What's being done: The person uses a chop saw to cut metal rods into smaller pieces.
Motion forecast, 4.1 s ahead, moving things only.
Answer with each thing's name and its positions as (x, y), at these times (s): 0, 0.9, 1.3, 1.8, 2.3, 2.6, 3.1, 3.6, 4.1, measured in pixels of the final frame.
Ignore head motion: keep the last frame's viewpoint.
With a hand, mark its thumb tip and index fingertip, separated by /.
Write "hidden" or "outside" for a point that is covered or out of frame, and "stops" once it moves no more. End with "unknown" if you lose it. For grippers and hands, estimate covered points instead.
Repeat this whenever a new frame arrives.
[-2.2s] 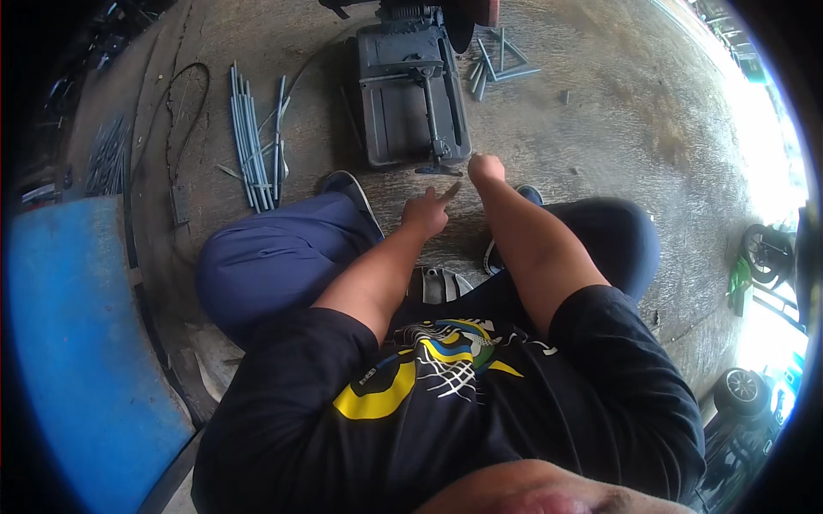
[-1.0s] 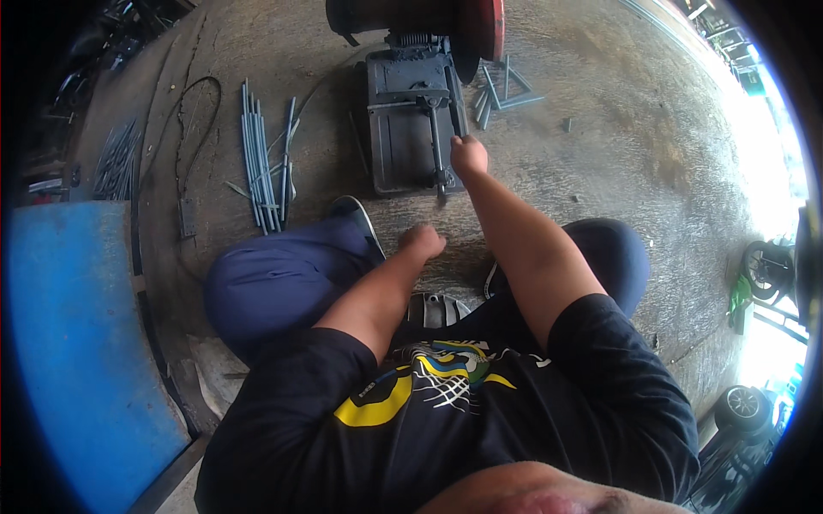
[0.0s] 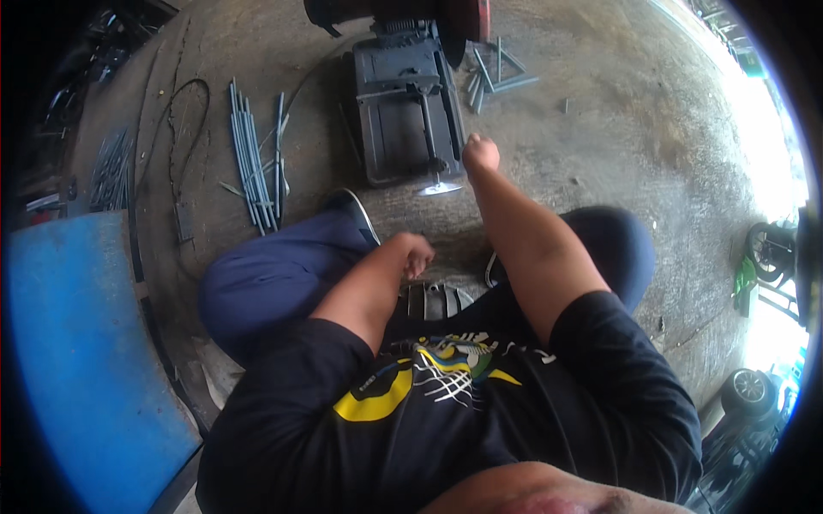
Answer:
vise screw with T-handle: (438, 186) (438, 186) (446, 192) (451, 193) (455, 192) (446, 198) (445, 187) (456, 196) (454, 198)
left hand: (430, 260)/(427, 270) (436, 243)/(431, 241) (440, 226)/(440, 220) (460, 230)/(465, 192) (474, 254)/(470, 257) (461, 229)/(465, 199) (446, 224)/(436, 194) (464, 232)/(473, 207) (466, 228)/(458, 209)
right hand: (473, 131)/(474, 143) (448, 129)/(452, 134) (454, 138)/(457, 144) (462, 138)/(464, 145) (465, 142)/(466, 148) (441, 164)/(447, 164) (441, 196)/(448, 195) (485, 191)/(487, 189) (488, 205)/(487, 202)

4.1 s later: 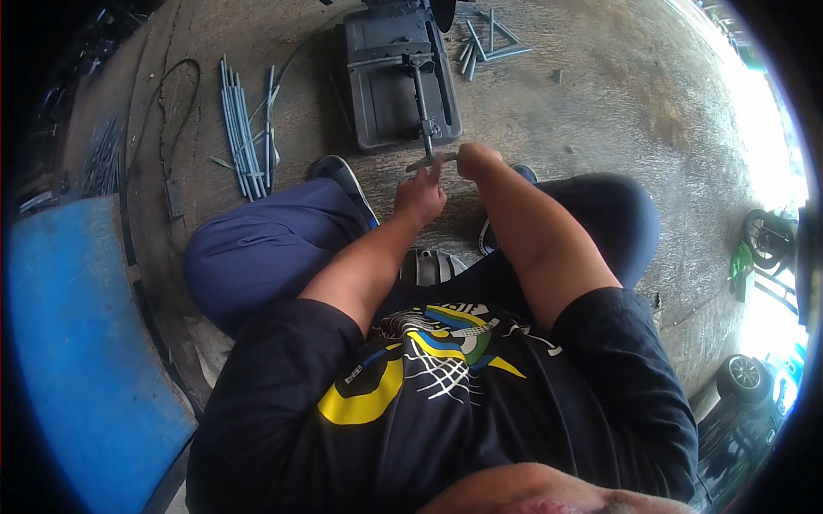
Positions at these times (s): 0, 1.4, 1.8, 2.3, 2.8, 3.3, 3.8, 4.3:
short steel rod: (388, 59) (388, 59) (388, 59) (359, 36) (373, 33) (355, 33) (361, 38) (262, 18)
left hand: (446, 191)/(436, 172) (380, 74)/(383, 79) (366, 73)/(368, 86) (357, 83)/(358, 83) (366, 76)/(370, 76) (356, 83)/(361, 84) (365, 75)/(373, 73) (310, 49)/(319, 40)
right hand: (467, 166)/(466, 164) (400, 72)/(397, 76) (391, 66)/(388, 74) (376, 79)/(385, 77) (386, 72)/(394, 70) (379, 71)/(383, 67) (396, 61)/(386, 64) (341, 29)/(342, 28)

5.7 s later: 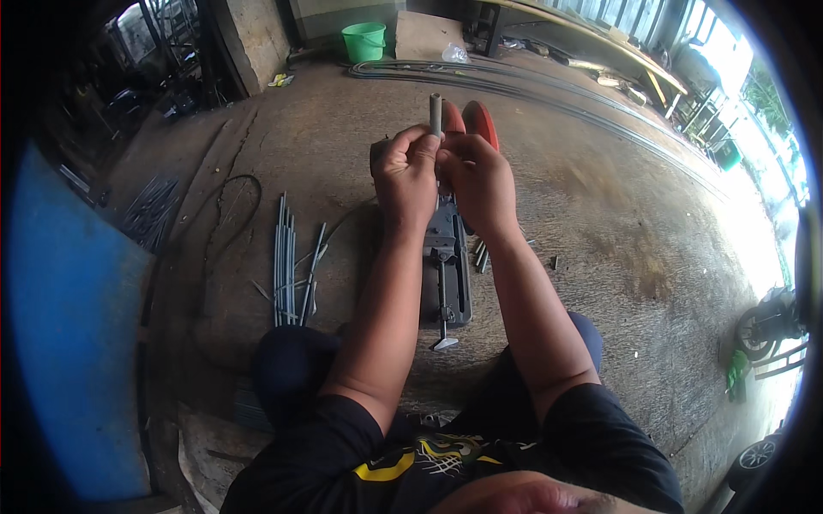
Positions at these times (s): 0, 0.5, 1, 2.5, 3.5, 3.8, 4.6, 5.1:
short steel rod: (436, 126) (492, 136) (446, 134) (437, 145) (477, 175) (511, 187) (483, 246) (482, 255)
chop saw with red guard and handle: (463, 128) (463, 128) (463, 128) (463, 128) (463, 128) (463, 128) (483, 169) (477, 169)
left hand: (432, 137)/(435, 135) (400, 143)/(373, 140) (430, 143)/(440, 127) (402, 151)/(417, 146) (479, 170)/(477, 166) (507, 168)/(506, 167) (452, 96)/(458, 114) (444, 108)/(442, 116)
right hand: (439, 155)/(449, 152) (511, 124)/(503, 118) (493, 133)/(482, 121) (464, 136)/(462, 126) (486, 198)/(474, 214) (516, 200)/(494, 207) (487, 248)/(475, 264) (485, 260)/(471, 268)

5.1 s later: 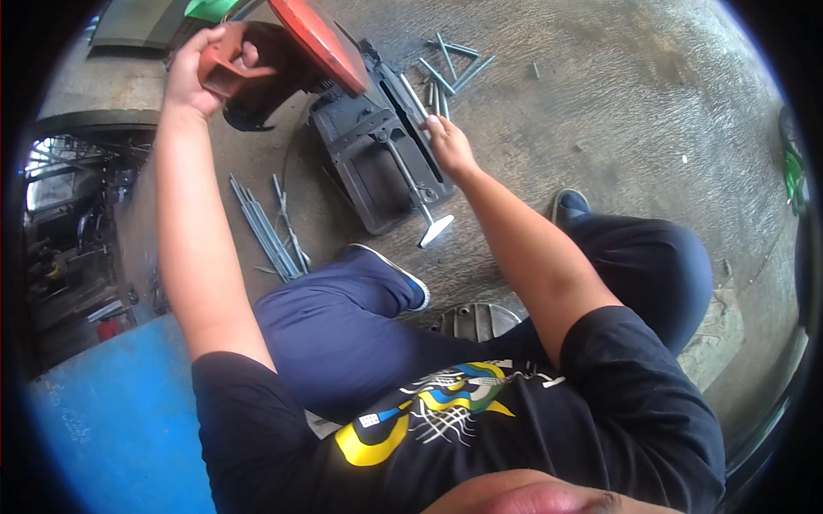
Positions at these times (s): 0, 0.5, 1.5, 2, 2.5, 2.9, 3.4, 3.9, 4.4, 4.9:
short steel rod: (423, 113) (422, 134) (427, 128) (427, 133) (425, 139) stops
chop saw with red guard and handle: (285, 58) (313, 91) (316, 78) stops
left hand: (219, 35)/(239, 33) (254, 84)/(266, 71) (256, 82)/(269, 78) (250, 83)/(265, 78) (245, 84)/(264, 74) stops
right hand: (428, 117)/(422, 133) (432, 129)/(426, 156) (435, 135)/(434, 160) (433, 133)/(435, 154) (428, 138)/(429, 157) (423, 143)/(425, 160) (424, 147)/(428, 149) (424, 146)/(425, 153) (427, 146)/(422, 160) (421, 148)/(430, 156)

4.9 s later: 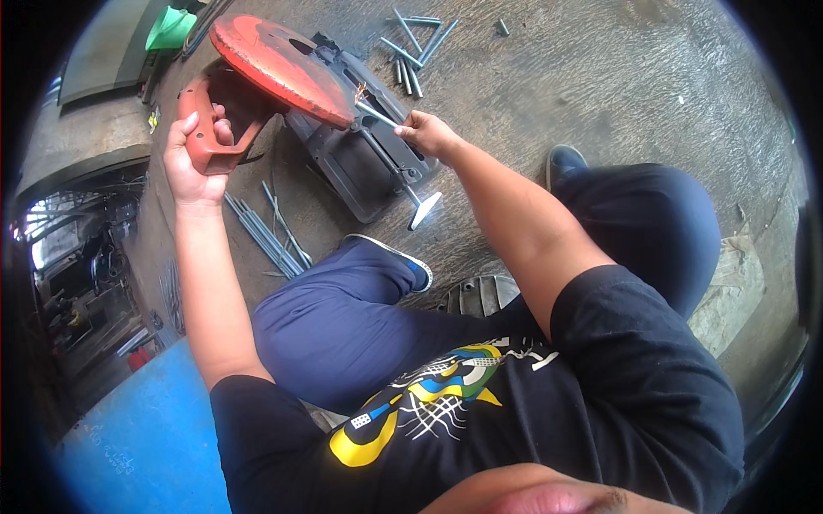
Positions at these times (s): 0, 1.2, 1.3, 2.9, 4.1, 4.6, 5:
short steel rod: (395, 125) (401, 136) (401, 135) (396, 123) (415, 85) (392, 72) (390, 74)
right hand: (393, 130)/(405, 136) (398, 125)/(397, 144) (396, 126)/(398, 144) (393, 128)/(407, 134) (420, 83)/(421, 83) (392, 65)/(403, 67) (399, 70)/(399, 67)

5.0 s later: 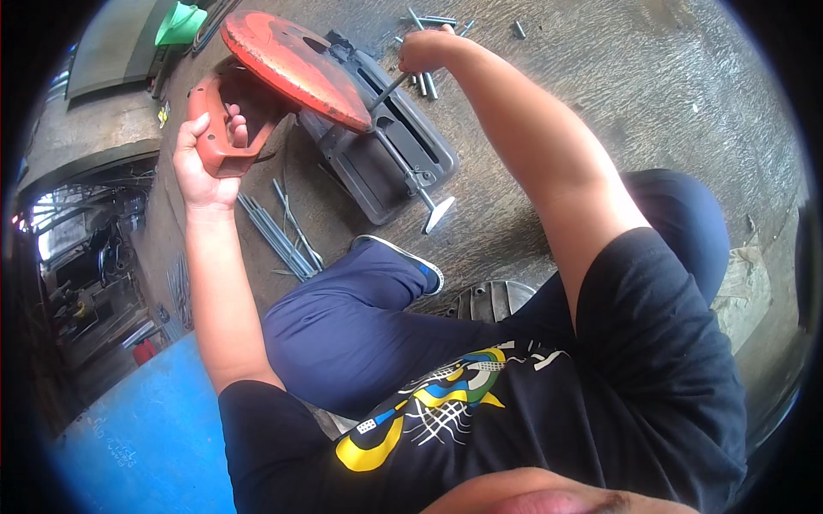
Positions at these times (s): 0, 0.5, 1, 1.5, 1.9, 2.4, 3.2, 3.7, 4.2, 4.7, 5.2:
short steel rod: (405, 75) (402, 75) (404, 77) (408, 77) (408, 79) (409, 79) (407, 80) (430, 116) (417, 141) (417, 137) (420, 133)
right hand: (414, 71)/(414, 67) (412, 73)/(411, 71) (407, 74)/(415, 78) (403, 72)/(421, 79) (404, 73)/(421, 80) (405, 75)/(421, 79) (404, 75)/(418, 79) (425, 108)/(427, 123) (410, 132)/(415, 150) (408, 129)/(414, 141) (412, 120)/(408, 142)

